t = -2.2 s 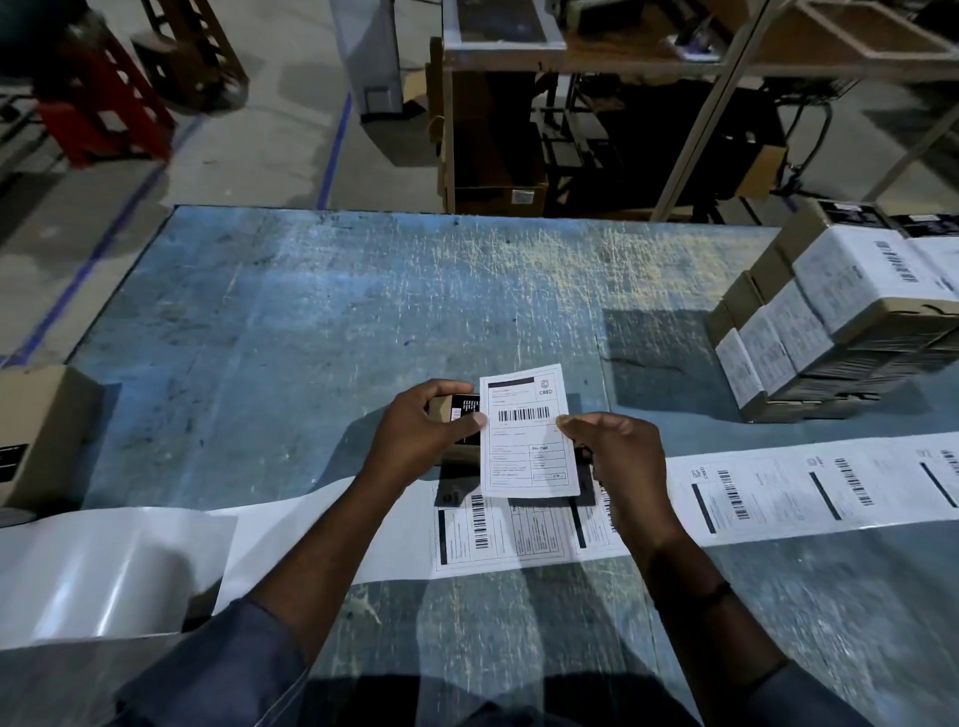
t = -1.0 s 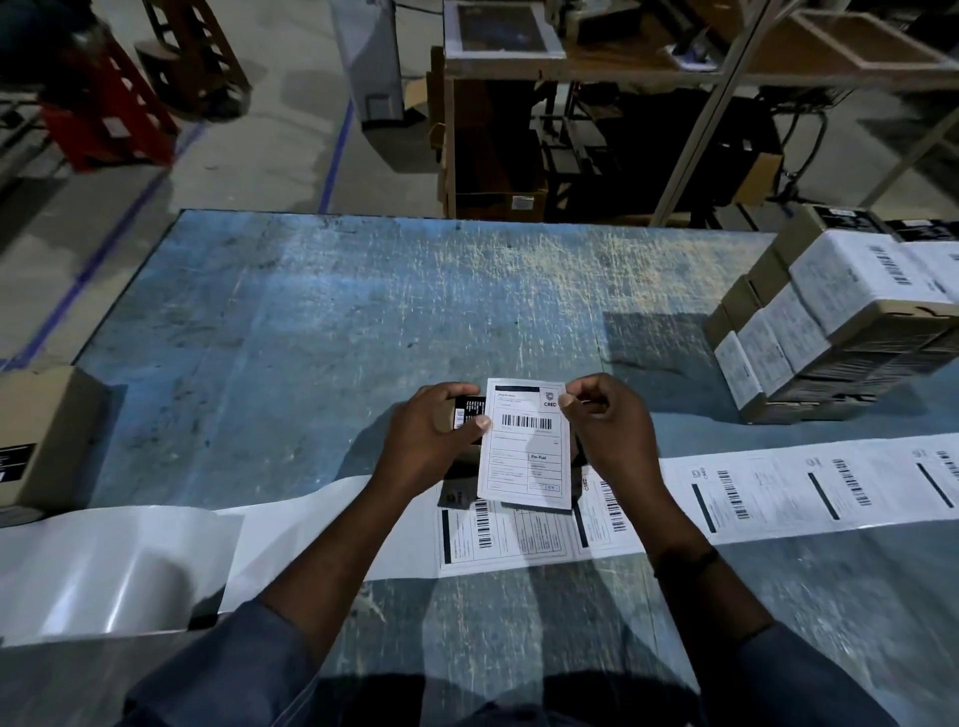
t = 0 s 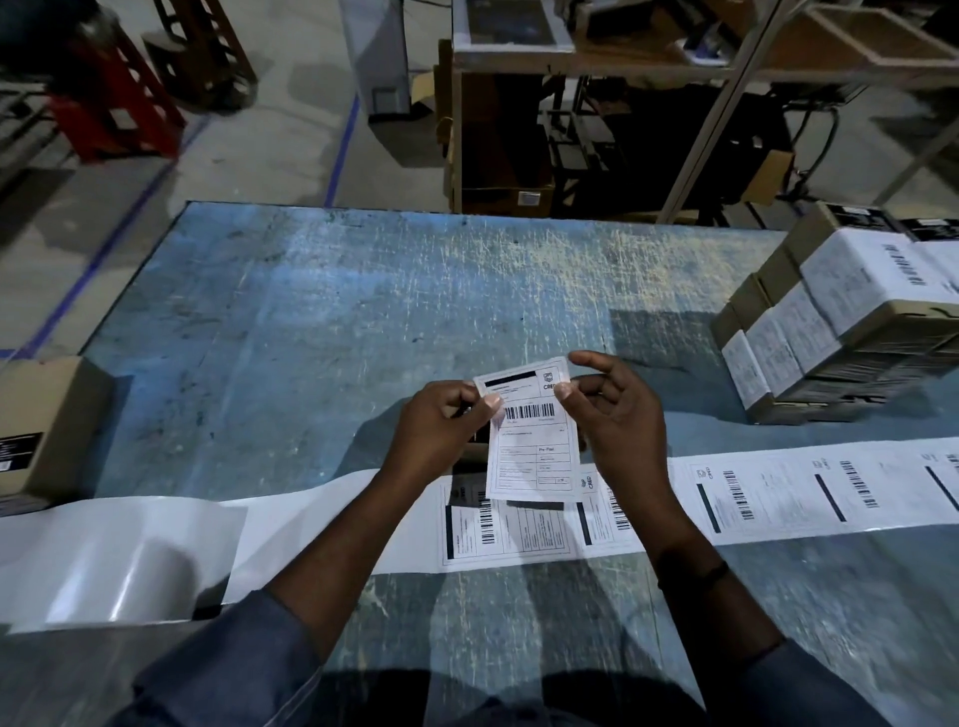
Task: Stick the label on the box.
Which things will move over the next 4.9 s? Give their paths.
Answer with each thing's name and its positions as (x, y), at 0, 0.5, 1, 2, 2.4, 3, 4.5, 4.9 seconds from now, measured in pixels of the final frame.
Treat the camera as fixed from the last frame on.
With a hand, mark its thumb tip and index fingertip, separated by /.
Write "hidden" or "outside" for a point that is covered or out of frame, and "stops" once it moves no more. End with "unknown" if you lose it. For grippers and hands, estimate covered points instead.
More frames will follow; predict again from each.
white shipping label: (532, 432) (534, 432) (534, 431) (524, 428) (520, 443) (508, 459) (532, 376) (530, 401)
small cardboard box with black sticker: (479, 442) (479, 442) (479, 442) (485, 422) (509, 425) (498, 423) (525, 410) (523, 416)
left hand: (494, 396)/(489, 416) (500, 387)/(485, 412) (511, 383)/(503, 385) (507, 412)/(473, 365) (513, 416)/(510, 390) (507, 417)/(481, 399) (506, 439)/(516, 379) (506, 433)/(514, 376)
right hand: (561, 390)/(571, 360) (569, 415)/(580, 407) (572, 416)/(586, 407) (530, 450)/(544, 400) (540, 409)/(530, 392) (515, 418)/(491, 407) (554, 437)/(540, 380) (553, 438)/(538, 396)

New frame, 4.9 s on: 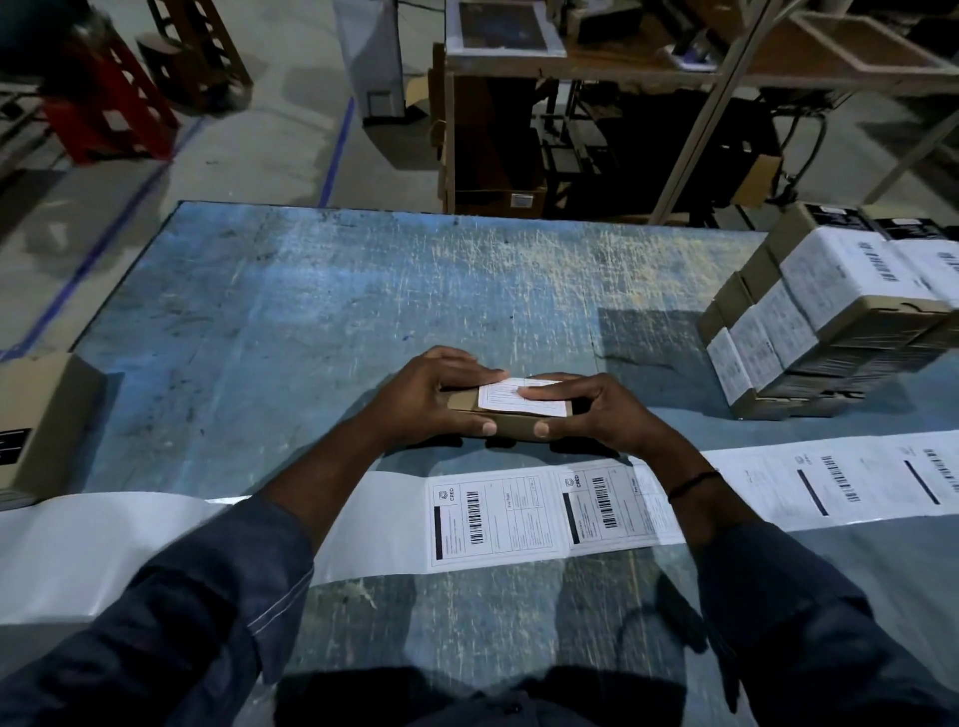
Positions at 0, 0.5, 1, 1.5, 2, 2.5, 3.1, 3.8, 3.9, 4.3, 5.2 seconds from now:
left hand: (493, 427)/(502, 372) (498, 400)/(498, 384) (524, 410)/(491, 383) (500, 419)/(497, 387) (478, 407)/(491, 371) (466, 415)/(475, 377) (505, 397)/(496, 370) (514, 407)/(498, 367) (512, 405)/(500, 366) (482, 406)/(494, 362) (465, 406)/(470, 382)
right hand: (540, 432)/(525, 391) (543, 391)/(527, 392) (526, 396)/(529, 373) (523, 410)/(526, 385) (551, 416)/(538, 375) (582, 420)/(571, 384) (522, 393)/(512, 368) (535, 408)/(522, 364) (538, 407)/(523, 363) (556, 408)/(538, 366) (553, 406)/(555, 367)

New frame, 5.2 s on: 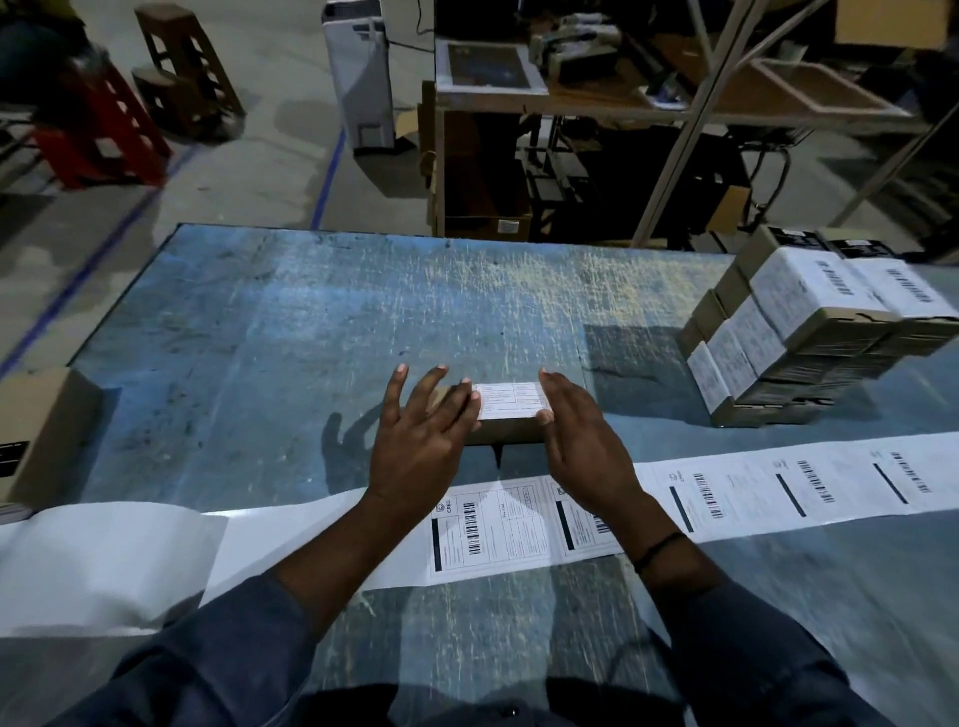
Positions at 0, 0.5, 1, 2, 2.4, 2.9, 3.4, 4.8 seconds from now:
white shipping label: (509, 400) (516, 452) (514, 452) (602, 413) (675, 390) (694, 368) (683, 376) (683, 376)
small cardboard box with black sticker: (506, 417) (499, 458) (505, 459) (584, 409) (664, 386) (688, 359) (680, 373) (680, 373)
small cardboard box with black sticker: (36, 438) (36, 438) (36, 438) hidden hidden hidden hidden outside
long white label backing strip: (417, 550) (417, 550) (417, 550) (417, 550) (417, 550) (417, 550) (646, 549) (434, 525)
left hand: (461, 416)/(465, 392) (486, 488)/(480, 418) (482, 488)/(475, 431) (557, 423)/(536, 369) (657, 397)/(651, 387) (669, 384)/(672, 368) (549, 495)/(546, 468) (40, 489)/outside
right hand: (545, 415)/(546, 378) (550, 490)/(526, 423) (546, 488)/(522, 407) (588, 449)/(624, 406) (661, 431)/(682, 409) (688, 412)/(693, 399) (614, 497)/(608, 476) (90, 420)/(26, 389)

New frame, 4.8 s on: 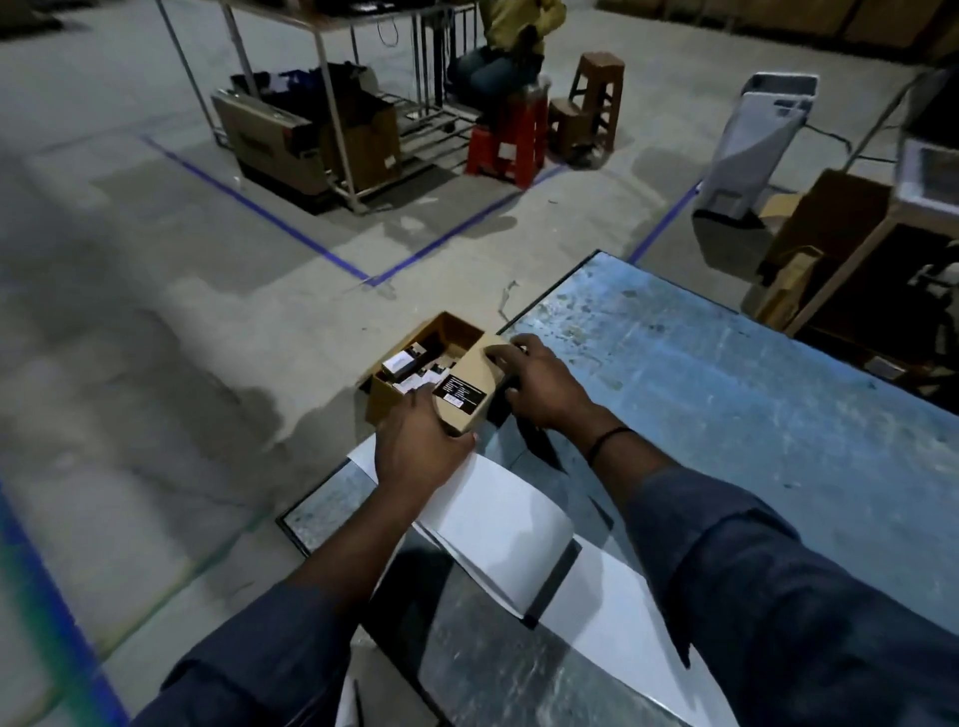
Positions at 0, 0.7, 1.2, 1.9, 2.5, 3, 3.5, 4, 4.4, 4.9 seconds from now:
small cardboard box with black sticker: (472, 384) (894, 581) outside stops
long white label backing strip: (592, 600) (592, 600) (592, 600) outside outside outside (712, 723) (730, 678) (731, 659) (781, 694)
left hand: (479, 435)/(437, 391) (802, 590)/(811, 503) (864, 635)/(855, 517) outside/(771, 661) outside/(844, 701) outside/(871, 675) (773, 708)/(825, 636) (712, 638)/(755, 582) (704, 604)/(747, 547) outside
right hand: (514, 394)/(490, 349) (890, 624)/(924, 583) outside outside outside outside outside outside outside outside

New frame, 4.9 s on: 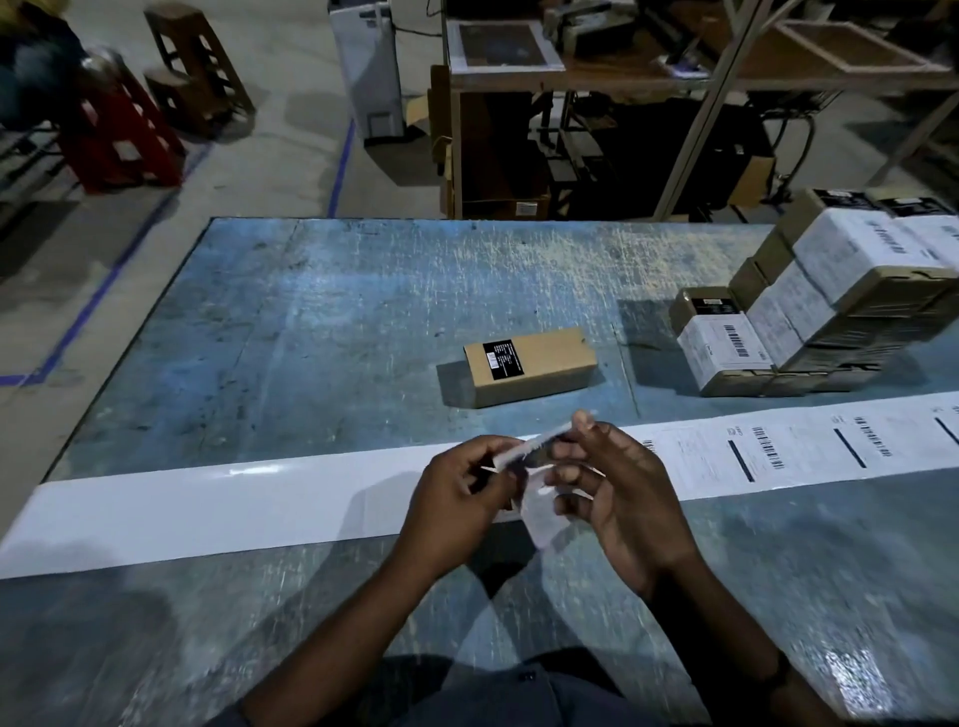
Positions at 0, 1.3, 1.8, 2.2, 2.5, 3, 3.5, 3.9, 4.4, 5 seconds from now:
small cardboard box with black sticker: (529, 366) (503, 365) (505, 367) (506, 363) (506, 364) (509, 363) (512, 364) (517, 362) (520, 364) (534, 367)
white shipping label: (542, 480) (556, 361) (557, 362) (557, 365) (556, 365) (539, 358) (539, 366) (550, 378) (557, 378) (547, 329)
left hand: (512, 471)/(528, 449) (506, 395)/(499, 335) (504, 392)/(512, 339) (507, 390)/(514, 350) (508, 392)/(515, 349) (498, 386)/(511, 356) (510, 363)/(513, 353) (526, 362)/(512, 350) (515, 393)/(511, 352) (514, 385)/(514, 340)
right hand: (571, 420)/(561, 439) (585, 350)/(590, 362) (587, 355)/(591, 362) (584, 356)/(591, 363) (583, 356)/(589, 362) (535, 369)/(542, 336) (549, 365)/(543, 337) (551, 348)/(538, 340) (603, 361)/(588, 332) (561, 381)/(550, 337)

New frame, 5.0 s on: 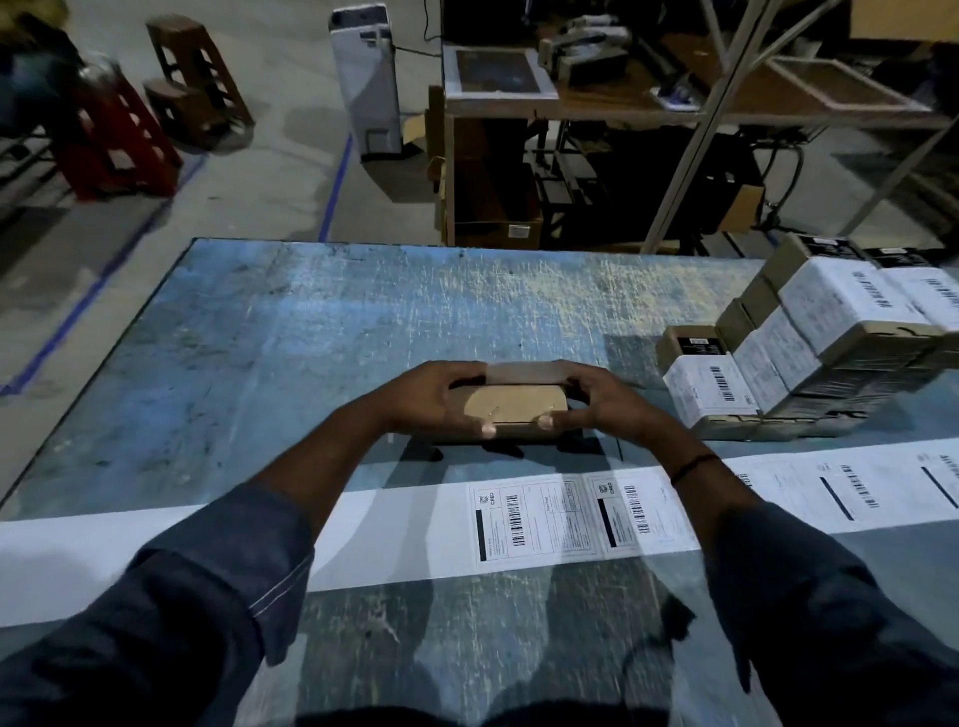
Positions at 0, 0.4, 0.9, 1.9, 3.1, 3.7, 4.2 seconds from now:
white shipping label: (526, 372) (528, 401) stops
left hand: (491, 429)/(495, 378) (495, 430)/(508, 383) (516, 400)/(510, 393) (499, 417)/(507, 381) (512, 409)/(488, 384) (531, 418)/(491, 390) (488, 418)/(493, 375)
right hand: (541, 424)/(531, 377) (543, 426)/(528, 383) (530, 388)/(528, 386) (555, 420)/(539, 389) (527, 409)/(536, 377) (562, 416)/(549, 378) (563, 422)/(555, 383)

